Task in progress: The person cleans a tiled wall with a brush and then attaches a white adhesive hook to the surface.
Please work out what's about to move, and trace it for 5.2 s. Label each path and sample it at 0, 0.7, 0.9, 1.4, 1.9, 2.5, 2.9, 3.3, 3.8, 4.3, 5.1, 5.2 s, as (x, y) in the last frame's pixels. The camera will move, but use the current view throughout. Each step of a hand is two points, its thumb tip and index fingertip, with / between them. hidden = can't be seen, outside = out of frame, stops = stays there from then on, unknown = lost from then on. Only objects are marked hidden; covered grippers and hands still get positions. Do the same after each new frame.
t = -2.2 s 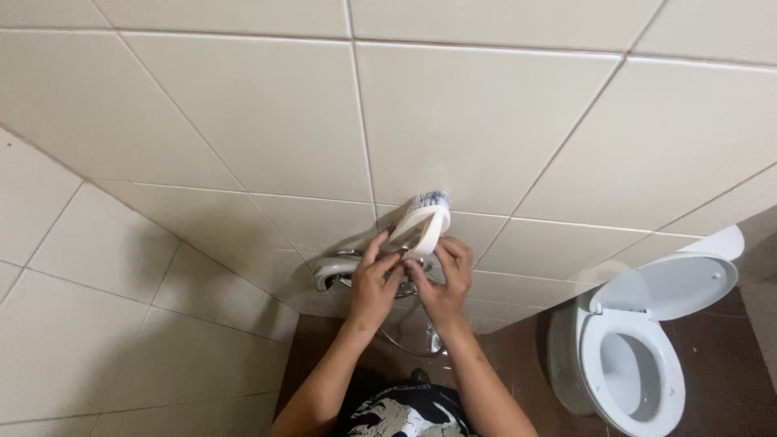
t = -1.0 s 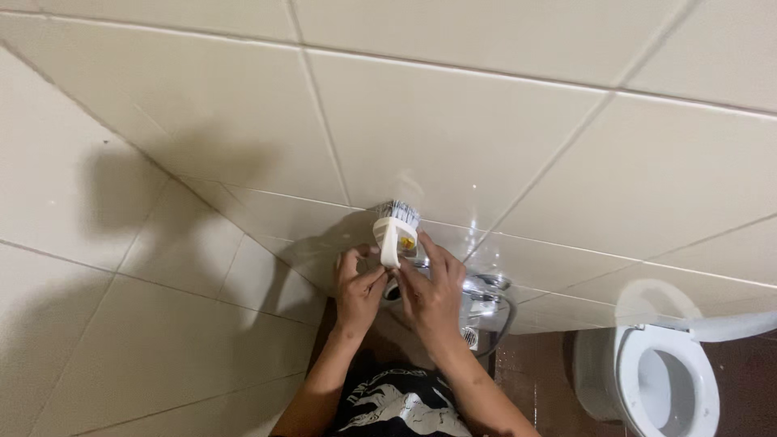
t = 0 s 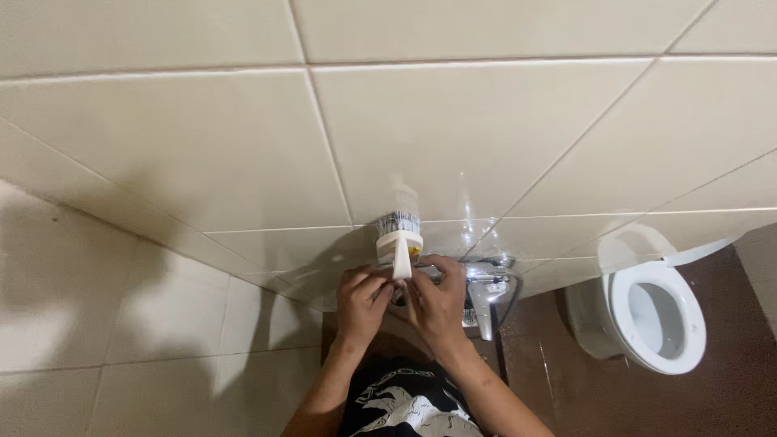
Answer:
white scrub brush with handle: (399, 242) (446, 238) (451, 241) (483, 245) (527, 247) (513, 246) (457, 256) (440, 268) (405, 284) (364, 261) (418, 240) (427, 241)
left hand: (391, 284)/(392, 272) (428, 281)/(429, 270) (436, 285)/(438, 275) (470, 289)/(465, 270) (498, 314)/(498, 268) (479, 315)/(471, 265) (433, 320)/(423, 279) (414, 327)/(405, 288) (384, 330)/(380, 305) (351, 300)/(355, 289) (395, 277)/(397, 270) (403, 279)/(406, 270)
right hand: (404, 282)/(408, 269) (443, 278)/(451, 270) (451, 283)/(460, 277) (480, 285)/(487, 276) (517, 281)/(523, 271) (493, 278)/(502, 267) (445, 288)/(450, 277) (427, 300)/(432, 290) (388, 322)/(390, 310) (354, 302)/(351, 289) (413, 277)/(412, 266) (420, 278)/(420, 267)

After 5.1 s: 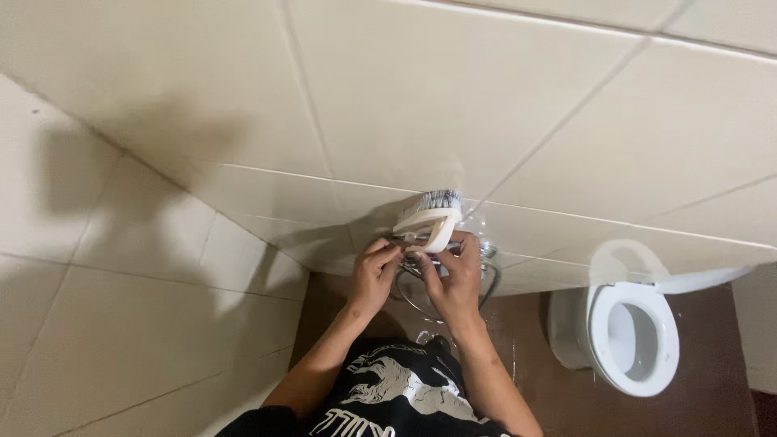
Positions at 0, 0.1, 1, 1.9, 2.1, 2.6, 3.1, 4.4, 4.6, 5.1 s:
white scrub brush with handle: (430, 218) (439, 220) (538, 233) (553, 245) (547, 249) (535, 259) (526, 268) (442, 257) (448, 260) (446, 262)
left hand: (400, 254)/(403, 247) (408, 257)/(412, 248) (502, 267)/(500, 256) (505, 266)/(506, 261) (501, 271)/(503, 266) (487, 280)/(492, 271) (478, 295)/(487, 284) (437, 294)/(443, 279) (449, 296)/(453, 277) (456, 301)/(458, 284)
right hand: (421, 255)/(421, 244) (428, 257)/(430, 246) (521, 267)/(533, 256) (528, 269)/(530, 260) (521, 272)/(521, 267) (507, 280)/(503, 275) (502, 290)/(494, 285) (454, 296)/(456, 281) (464, 301)/(464, 281) (465, 301)/(463, 284)

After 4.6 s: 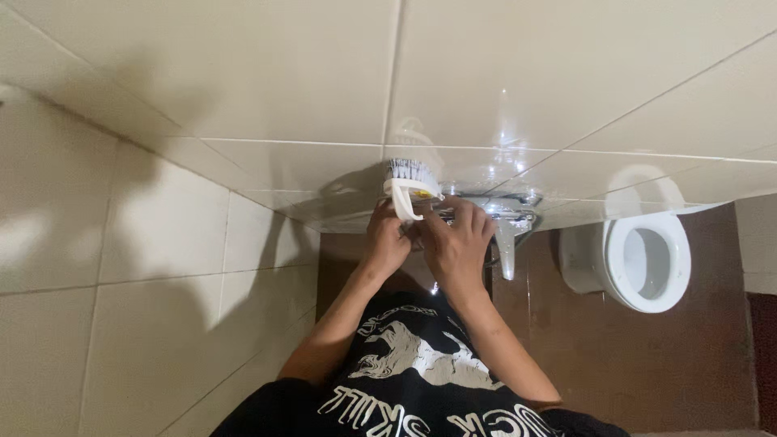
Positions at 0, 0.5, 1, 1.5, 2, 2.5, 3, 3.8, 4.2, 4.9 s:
white scrub brush with handle: (410, 188) (408, 191) (394, 203) (414, 194) (466, 194) (455, 170) (384, 159) (356, 160) (369, 151) (398, 136)
left hand: (415, 227)/(419, 207) (424, 232)/(426, 214) (392, 238)/(401, 221) (408, 229)/(408, 212) (476, 226)/(467, 210) (468, 207)/(451, 193) (394, 193)/(385, 181) (369, 199)/(349, 181) (374, 195)/(363, 179) (398, 180)/(392, 167)
right hand: (426, 229)/(425, 207) (425, 228)/(420, 209) (420, 241)/(410, 223) (432, 231)/(424, 214) (478, 231)/(477, 214) (463, 210)/(463, 195) (401, 198)/(396, 180) (366, 203)/(361, 182) (382, 192)/(380, 175) (405, 178)/(409, 161)

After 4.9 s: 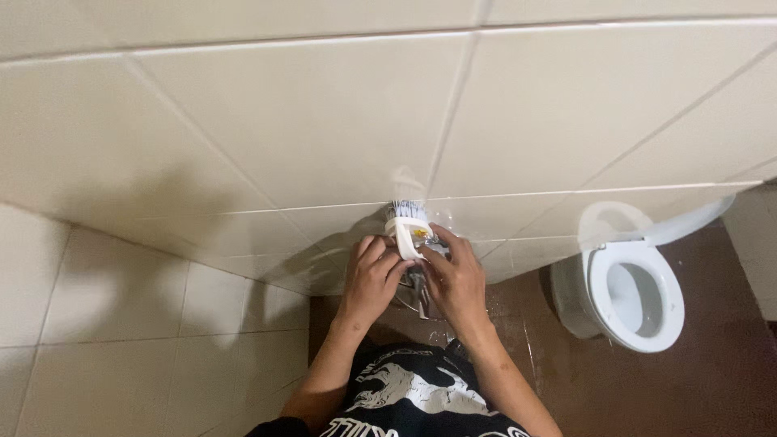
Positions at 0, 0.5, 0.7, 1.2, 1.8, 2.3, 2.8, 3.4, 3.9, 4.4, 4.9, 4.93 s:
white scrub brush with handle: (408, 227) (439, 223) (470, 226) (539, 229) (550, 230) (526, 241) (485, 240) (445, 263) (438, 272) (419, 271) (426, 271) (427, 271)
left hand: (412, 264)/(405, 253) (436, 261)/(432, 253) (467, 264)/(464, 257) (529, 264)/(531, 256) (539, 264)/(537, 253) (512, 273)/(512, 264) (468, 277)/(468, 263) (431, 296)/(429, 285) (430, 306)/(422, 299) (409, 307)/(407, 303) (428, 307)/(422, 305) (430, 307)/(424, 304)
right hand: (419, 263)/(421, 248) (447, 261)/(449, 248) (475, 264)/(479, 252) (538, 267)/(541, 253) (542, 263)/(543, 253) (515, 273)/(514, 264) (473, 274)/(472, 265) (442, 298)/(441, 284) (439, 311)/(440, 297) (423, 309)/(422, 296) (439, 304)/(437, 289) (440, 304)/(439, 289)

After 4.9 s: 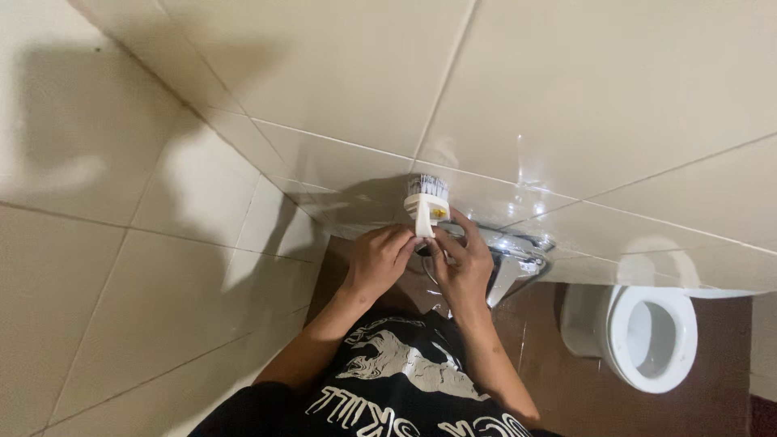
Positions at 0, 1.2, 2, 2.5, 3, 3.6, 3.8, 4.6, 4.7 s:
white scrub brush with handle: (426, 204) (468, 208) (523, 221) (548, 213) (546, 201) (535, 188) (529, 184) (497, 185) (502, 187)
left hand: (418, 240)/(412, 235) (455, 244)/(450, 236) (494, 257)/(506, 243) (512, 257)/(523, 236) (511, 237)/(514, 230) (508, 232)/(503, 223) (504, 230)/(491, 222) (477, 232)/(462, 223) (481, 233)/(470, 223)
right hand: (429, 239)/(432, 224) (468, 247)/(475, 229) (509, 256)/(520, 244) (526, 249)/(536, 238) (518, 237)/(526, 229) (516, 226)/(522, 221) (511, 224)/(517, 217) (485, 226)/(491, 221) (488, 226)/(496, 222)

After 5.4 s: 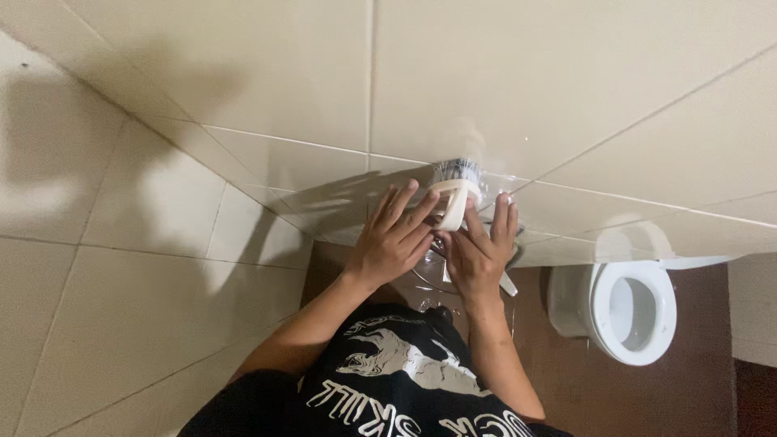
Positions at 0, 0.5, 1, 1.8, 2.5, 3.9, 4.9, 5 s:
white scrub brush with handle: (454, 192) (463, 187) (491, 184) (487, 154) (456, 167) (404, 181) (443, 175) (442, 176)
left hand: (438, 237)/(442, 214) (442, 230)/(446, 210) (462, 224)/(462, 216) (456, 197)/(463, 183) (430, 204)/(426, 198) (390, 221)/(383, 213) (422, 211)/(420, 201) (424, 210)/(419, 201)
right hand: (438, 228)/(449, 224) (449, 224)/(459, 224) (470, 218)/(477, 217) (471, 194)/(473, 183) (438, 196)/(442, 190) (404, 220)/(404, 204) (434, 214)/(437, 203) (433, 213)/(437, 202)

